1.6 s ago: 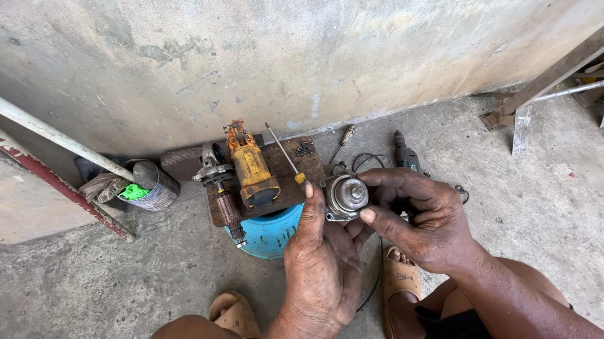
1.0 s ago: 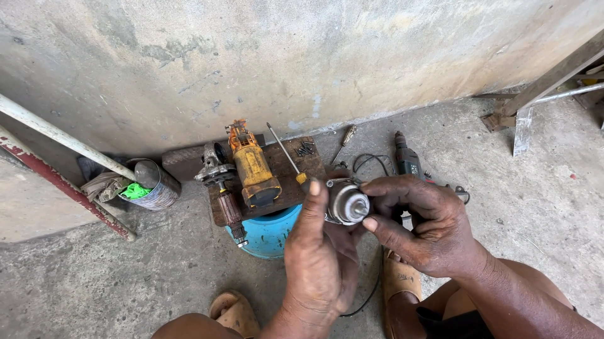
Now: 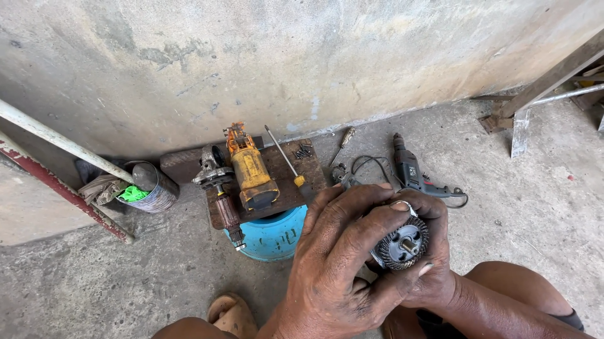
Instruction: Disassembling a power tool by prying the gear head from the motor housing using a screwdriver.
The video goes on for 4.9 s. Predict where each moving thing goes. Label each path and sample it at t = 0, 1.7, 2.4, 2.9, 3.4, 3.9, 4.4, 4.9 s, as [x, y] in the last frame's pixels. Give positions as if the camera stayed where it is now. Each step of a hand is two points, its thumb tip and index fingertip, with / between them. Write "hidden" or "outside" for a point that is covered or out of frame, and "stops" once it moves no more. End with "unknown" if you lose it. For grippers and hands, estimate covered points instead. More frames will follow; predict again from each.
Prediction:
metal bevel gear and spindle assembly: [401, 242] [401, 249] [378, 224] [374, 220] [379, 227] [389, 242] [389, 247] [387, 248]
left hand: [426, 260]/[399, 209] [318, 334]/[330, 294] [394, 259]/[376, 203] [389, 251]/[370, 194] [405, 261]/[371, 186] [413, 264]/[393, 203] [416, 270]/[398, 225] [417, 271]/[397, 225]
right hand: [374, 260]/[404, 209] [367, 253]/[415, 224] [361, 255]/[370, 203] [371, 258]/[363, 208] [360, 251]/[376, 199] [367, 262]/[393, 208] [379, 270]/[393, 210] [378, 267]/[392, 211]

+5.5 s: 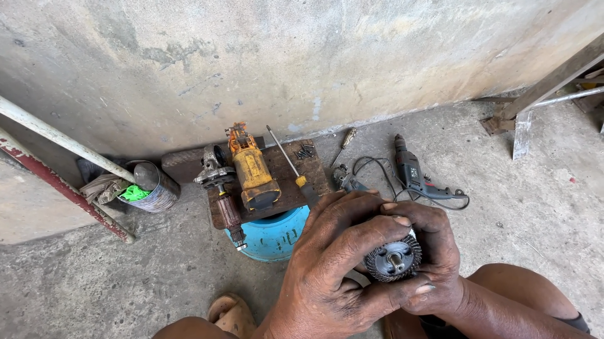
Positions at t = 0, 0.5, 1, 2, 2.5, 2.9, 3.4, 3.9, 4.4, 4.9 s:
metal bevel gear and spindle assembly: [392, 256] [395, 256] [390, 240] [377, 229] [379, 225] [364, 222] [378, 241] [380, 248] [375, 234] [374, 229]
left hand: [423, 283]/[398, 224] [427, 288]/[404, 221] [423, 269]/[390, 201] [411, 260]/[371, 192] [405, 256]/[372, 192] [379, 242]/[355, 188] [387, 253]/[374, 212] [389, 271]/[373, 224] [386, 257]/[366, 204] [391, 259]/[360, 201]
right hand: [391, 270]/[400, 214] [389, 273]/[402, 217] [365, 269]/[390, 206] [361, 255]/[374, 202] [367, 256]/[371, 200] [388, 231]/[386, 192] [396, 278]/[425, 235] [377, 282]/[431, 237] [379, 274]/[411, 217] [377, 273]/[405, 209]

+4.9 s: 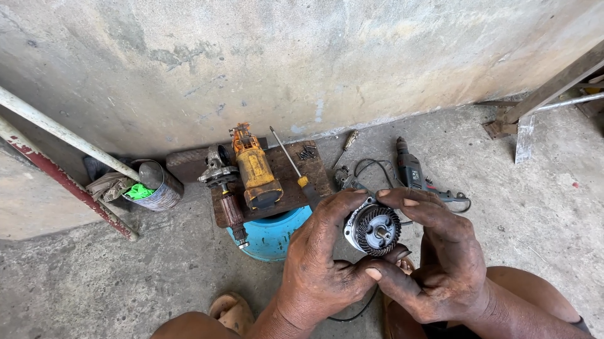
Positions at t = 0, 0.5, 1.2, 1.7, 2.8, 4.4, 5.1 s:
metal bevel gear and spindle assembly: [374, 228] [373, 226] [366, 214] [363, 214] [329, 193] [357, 221] [324, 220]
left hand: [389, 257]/[360, 200] [386, 257]/[356, 195] [377, 236]/[355, 186] [367, 240]/[356, 185] [348, 222]/[336, 178] [328, 204]/[389, 199] [320, 227]/[333, 189]
right hand: [376, 270]/[404, 208] [376, 267]/[406, 202] [385, 237]/[399, 171] [379, 238]/[384, 170] [389, 160]/[388, 147] [554, 219]/[554, 207] [100, 102]/[131, 67]

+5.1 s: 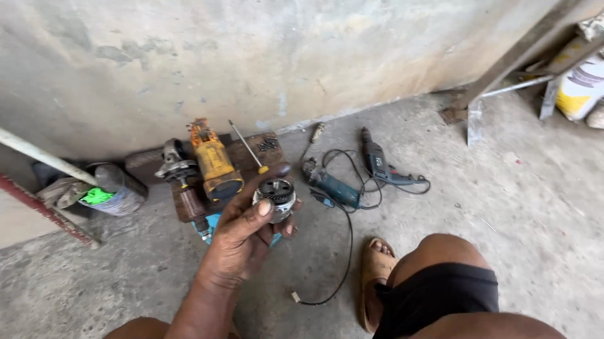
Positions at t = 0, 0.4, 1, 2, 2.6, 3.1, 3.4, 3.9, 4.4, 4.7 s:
metal bevel gear and spindle assembly: [275, 200] [270, 193] [290, 196] [272, 200] [280, 208] [285, 209] [285, 209] [297, 213] [302, 215] [303, 214]
left hand: [269, 205]/[283, 171] [277, 213]/[275, 168] [285, 217]/[289, 169] [278, 222]/[278, 174] [283, 233]/[285, 178] [291, 233]/[292, 180] [289, 234]/[299, 185] [318, 233]/[306, 202] [324, 230]/[304, 199] [326, 229]/[303, 199]
right hand: [7, 77]/[40, 44] outside [307, 226]/[309, 215] [309, 214]/[300, 235] [304, 233]/[300, 224] [306, 232]/[309, 213] [319, 232]/[300, 231] [319, 238]/[294, 258] [310, 253]/[304, 238] [312, 250]/[311, 250]

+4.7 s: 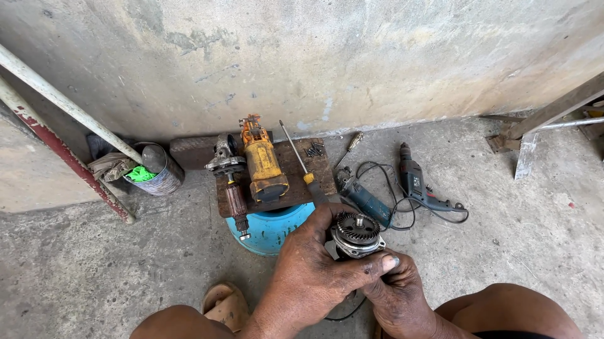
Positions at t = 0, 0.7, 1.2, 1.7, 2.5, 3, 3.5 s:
metal bevel gear and spindle assembly: [357, 235] [357, 231] [366, 234] [385, 255] [391, 281] [392, 294] [391, 295]
left hand: [387, 260]/[360, 220] [384, 253]/[356, 220] [389, 261]/[368, 215] [403, 288]/[386, 223] [404, 297]/[408, 237] [414, 322]/[414, 251] [421, 338]/[421, 257]
right hand: [361, 275]/[358, 275] [364, 268]/[355, 278] [381, 268]/[364, 264] [410, 270]/[374, 231] [415, 277]/[387, 243] [419, 285]/[386, 253] [416, 295]/[379, 262]

